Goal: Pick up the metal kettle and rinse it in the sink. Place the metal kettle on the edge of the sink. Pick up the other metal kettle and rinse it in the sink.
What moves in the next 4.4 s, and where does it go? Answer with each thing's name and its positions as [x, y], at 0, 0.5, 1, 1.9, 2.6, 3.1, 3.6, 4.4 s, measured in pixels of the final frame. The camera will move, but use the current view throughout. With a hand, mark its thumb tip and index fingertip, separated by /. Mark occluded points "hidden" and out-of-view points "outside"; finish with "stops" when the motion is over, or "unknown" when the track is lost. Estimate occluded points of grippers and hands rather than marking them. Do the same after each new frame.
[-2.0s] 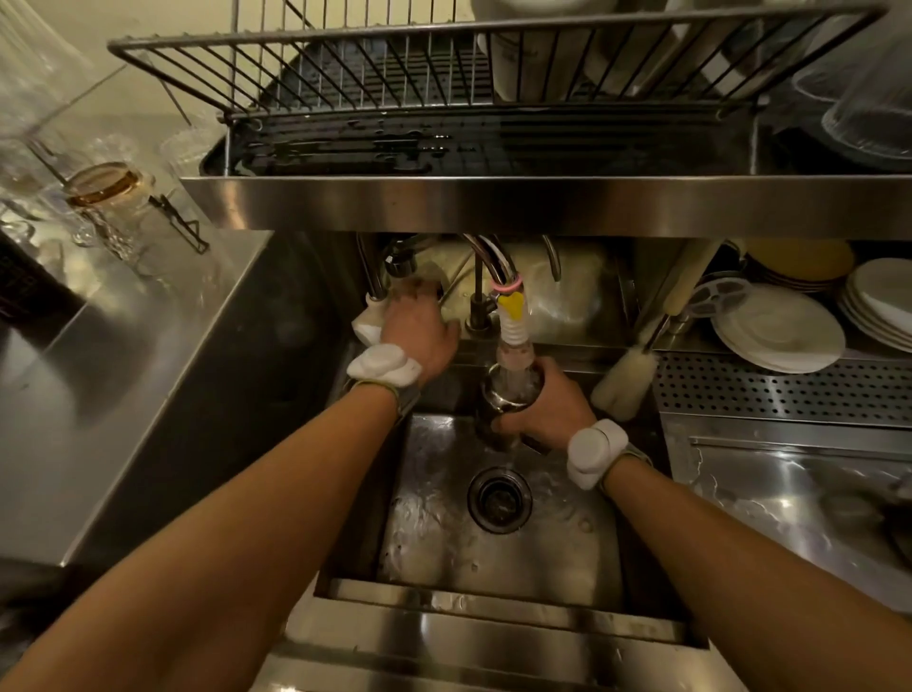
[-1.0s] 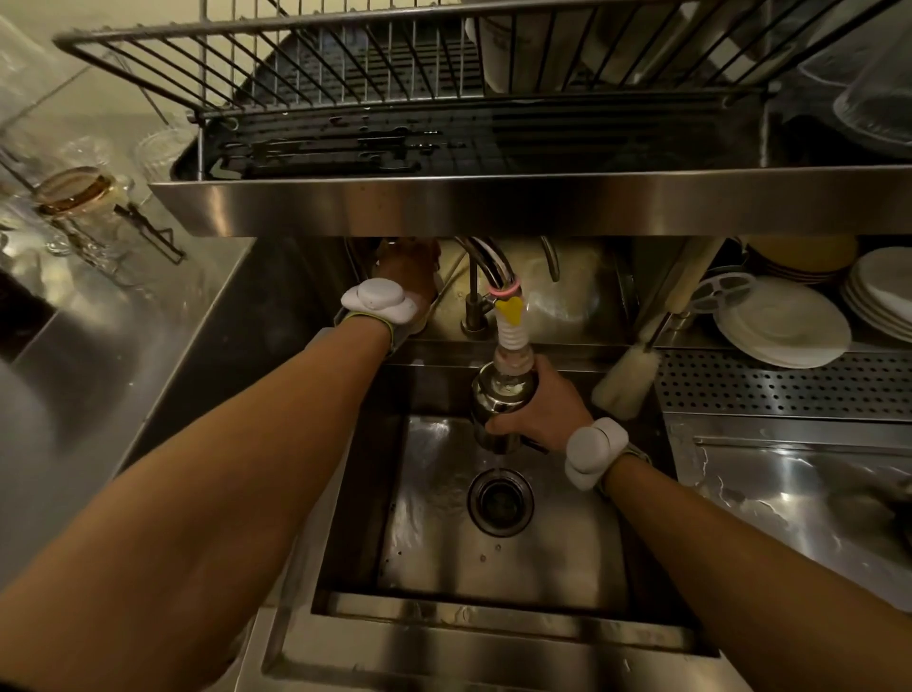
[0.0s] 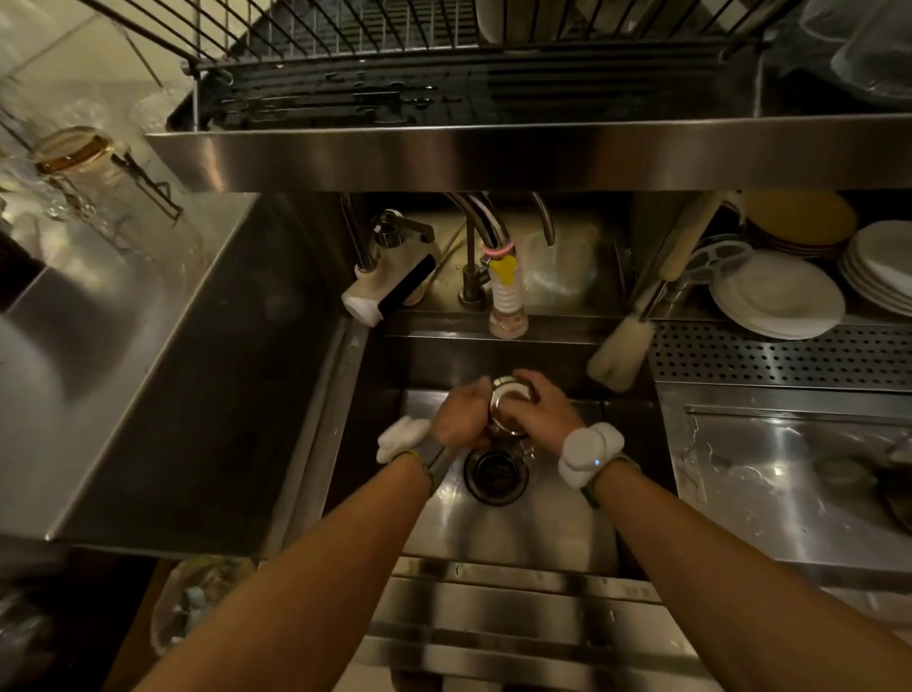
small steel pitcher: [510, 408] [504, 381] [508, 425] [523, 421] [792, 450] [775, 443] [768, 428] [768, 428]
large steel pitcher: [898, 494] [898, 494] [898, 494] [898, 494] [898, 494] [898, 494] [860, 460] [677, 335]
left hand: [488, 375]/[502, 392] [491, 343]/[498, 343] [496, 380]/[505, 393] [515, 361]/[528, 395] [828, 391]/[787, 425] [835, 372]/[771, 360] outside [733, 333]/[740, 305]
right hand: [495, 406]/[511, 368] [503, 364]/[501, 340] [508, 392]/[495, 397] [530, 388]/[518, 395] [850, 396]/[811, 425] [883, 397]/[882, 436] outside [806, 396]/[812, 280]

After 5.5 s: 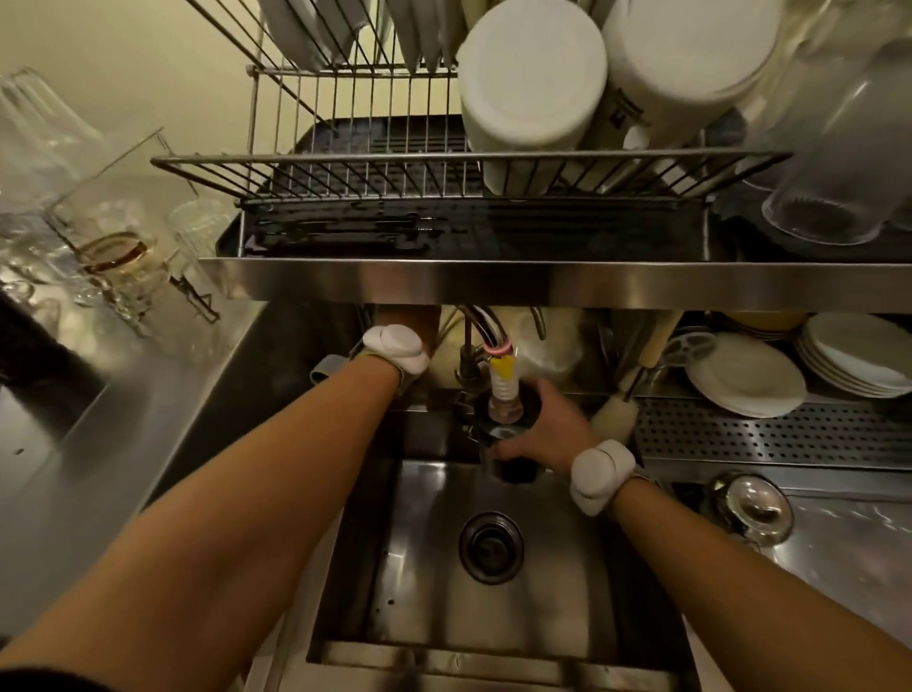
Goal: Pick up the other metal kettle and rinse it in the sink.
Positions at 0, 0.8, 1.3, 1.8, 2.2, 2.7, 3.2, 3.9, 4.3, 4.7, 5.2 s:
large steel pitcher: [507, 431] [502, 425] [507, 428] [501, 419] [500, 424] [495, 415] [491, 413] [507, 415] [496, 427] [505, 411] [503, 429]
right hand: [489, 452]/[510, 384] [482, 442]/[500, 373] [488, 446]/[506, 374] [485, 432]/[508, 365] [486, 435]/[502, 371] [482, 433]/[497, 367] [483, 433]/[498, 369] [490, 429]/[508, 363] [488, 440]/[498, 376] [493, 431]/[509, 363] [496, 453]/[507, 382]

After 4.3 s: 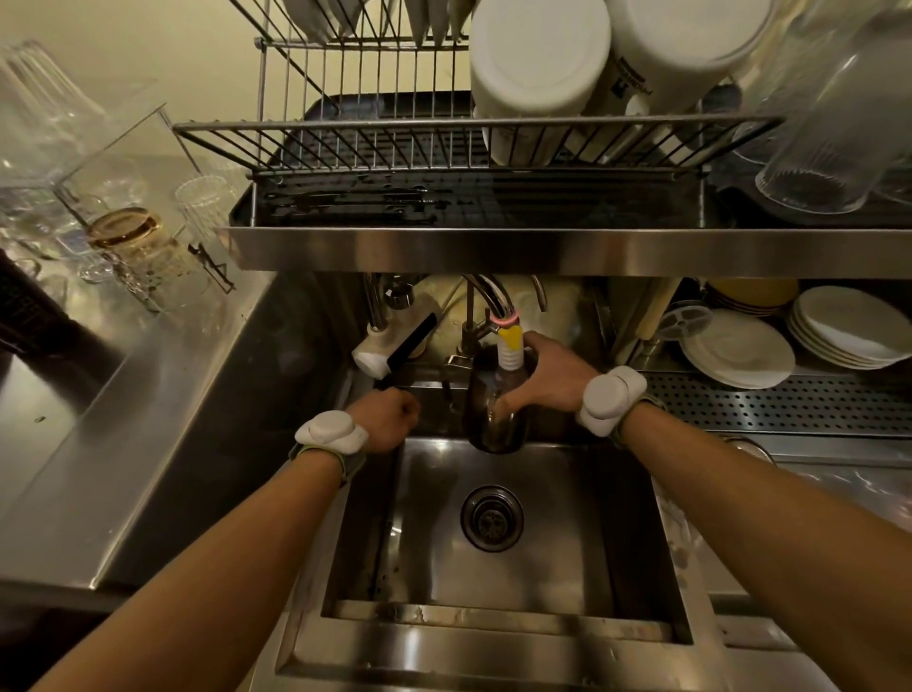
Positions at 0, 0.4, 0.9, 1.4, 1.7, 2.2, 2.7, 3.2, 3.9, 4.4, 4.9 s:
large steel pitcher: [499, 399] [506, 386] [506, 403] [468, 415] [454, 410] [458, 402] [513, 412] [501, 394] [500, 373] stops
left hand: [413, 411]/[419, 408] [416, 406]/[420, 397] [473, 382]/[471, 365] [465, 396]/[452, 399] [461, 394]/[450, 388] [462, 384]/[449, 386] [471, 366]/[471, 391] [439, 339]/[440, 375] [423, 342]/[429, 379] stops
right hand: [493, 408]/[502, 348] [497, 399]/[512, 335] [501, 420]/[510, 353] [519, 439]/[536, 367] [518, 442]/[535, 378] [519, 438]/[533, 375] [504, 424]/[518, 366] [491, 409]/[502, 352] [491, 390]/[501, 343] [490, 394]/[501, 343] [492, 390]/[504, 335]

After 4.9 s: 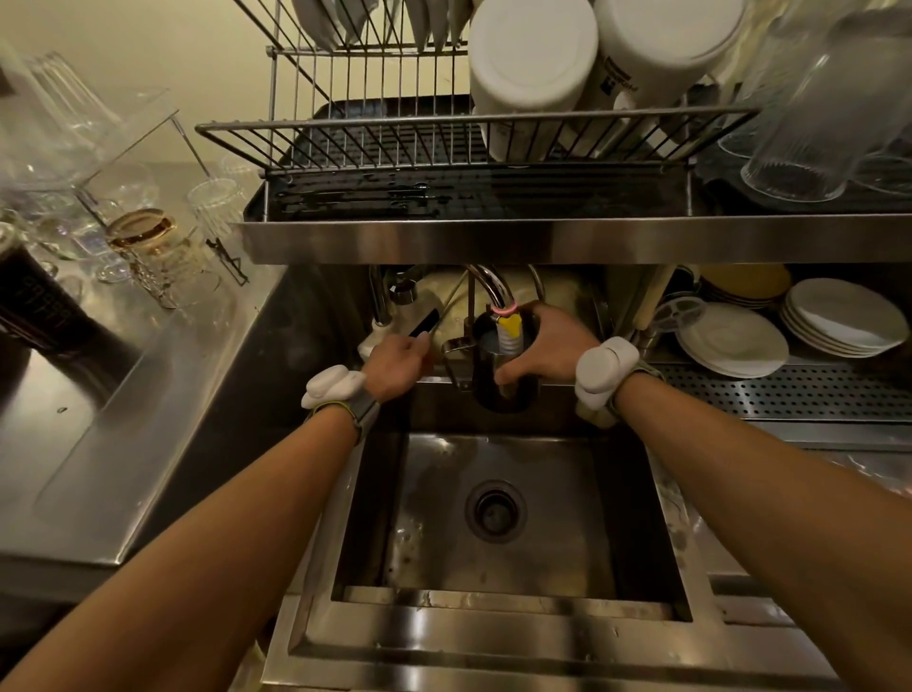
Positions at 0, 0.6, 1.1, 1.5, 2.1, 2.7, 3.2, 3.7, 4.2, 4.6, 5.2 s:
large steel pitcher: [503, 361] [498, 390] [468, 401] [457, 393] [499, 390] [499, 373] [497, 370] [502, 370] [504, 371] [505, 378] [480, 399]
left hand: [426, 330]/[429, 365] [466, 362]/[469, 378] [463, 384]/[448, 398] [472, 381]/[458, 383] [474, 362]/[475, 373] [429, 316]/[437, 351] [437, 328]/[442, 366] [436, 327]/[444, 364] [437, 328]/[445, 361] [439, 326]/[448, 364] [477, 370]/[470, 393]
right hand: [493, 377]/[504, 326] [490, 406]/[503, 349] [514, 429]/[531, 367] [518, 421]/[541, 352] [495, 413]/[504, 355] [495, 397]/[503, 339] [490, 390]/[503, 337] [497, 393]/[506, 337] [499, 392]/[506, 340] [499, 395]/[504, 343] [517, 414]/[527, 347]

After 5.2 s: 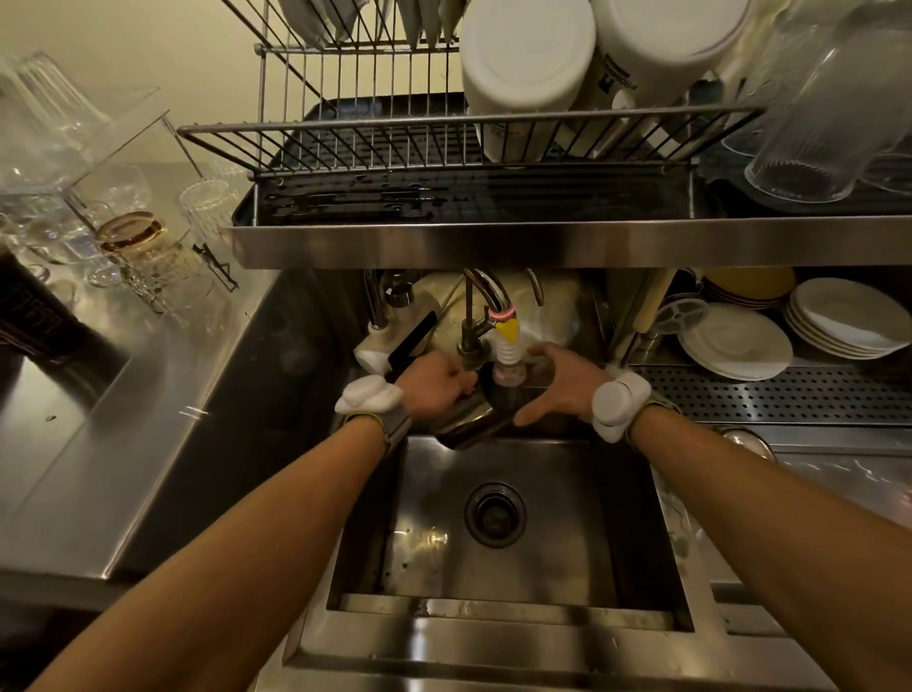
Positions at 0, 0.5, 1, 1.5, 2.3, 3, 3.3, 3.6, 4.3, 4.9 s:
large steel pitcher: [477, 404] [457, 400] [421, 347] [499, 410] [509, 374] [498, 370] [500, 377] [506, 381] [497, 378] [504, 394]
left hand: [474, 374]/[466, 398] [468, 372]/[448, 372] [463, 368]/[456, 361] [478, 371]/[478, 396] [428, 323]/[438, 358] [426, 318]/[439, 355] [424, 315]/[438, 353] [423, 319]/[435, 351] [425, 326]/[432, 363] [422, 327]/[432, 366]
right hand: [515, 420]/[526, 350] [510, 420]/[522, 377] [510, 421]/[525, 378] [505, 426]/[520, 360] [496, 393]/[507, 326] [493, 391]/[500, 328] [494, 398]/[498, 334] [499, 401]/[501, 335] [495, 402]/[499, 338] [498, 407]/[505, 348]

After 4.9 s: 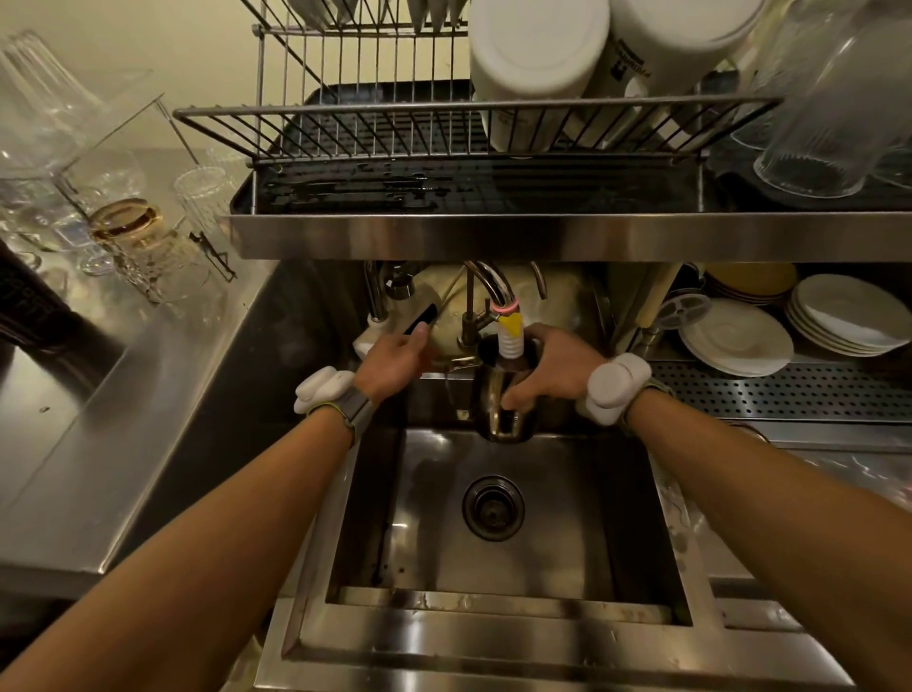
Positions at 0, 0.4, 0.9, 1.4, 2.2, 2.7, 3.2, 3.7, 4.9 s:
large steel pitcher: [506, 388] [511, 375] [479, 420] [420, 386] [475, 435] [510, 426] [494, 417] [506, 414] [506, 411]
left hand: [423, 320]/[433, 359] [434, 319]/[447, 357] [470, 400]/[466, 422] [448, 402]/[435, 393] [468, 389]/[461, 420] [469, 390]/[471, 399] [435, 380]/[447, 406] [425, 380]/[446, 407] [457, 376]/[449, 393]
right hand: [501, 402]/[507, 342] [505, 396]/[516, 329] [522, 441]/[531, 373] [520, 439]/[528, 386] [501, 457]/[516, 412] [504, 412]/[511, 393] [476, 412]/[496, 389] [492, 397]/[507, 389] [486, 437]/[518, 380]

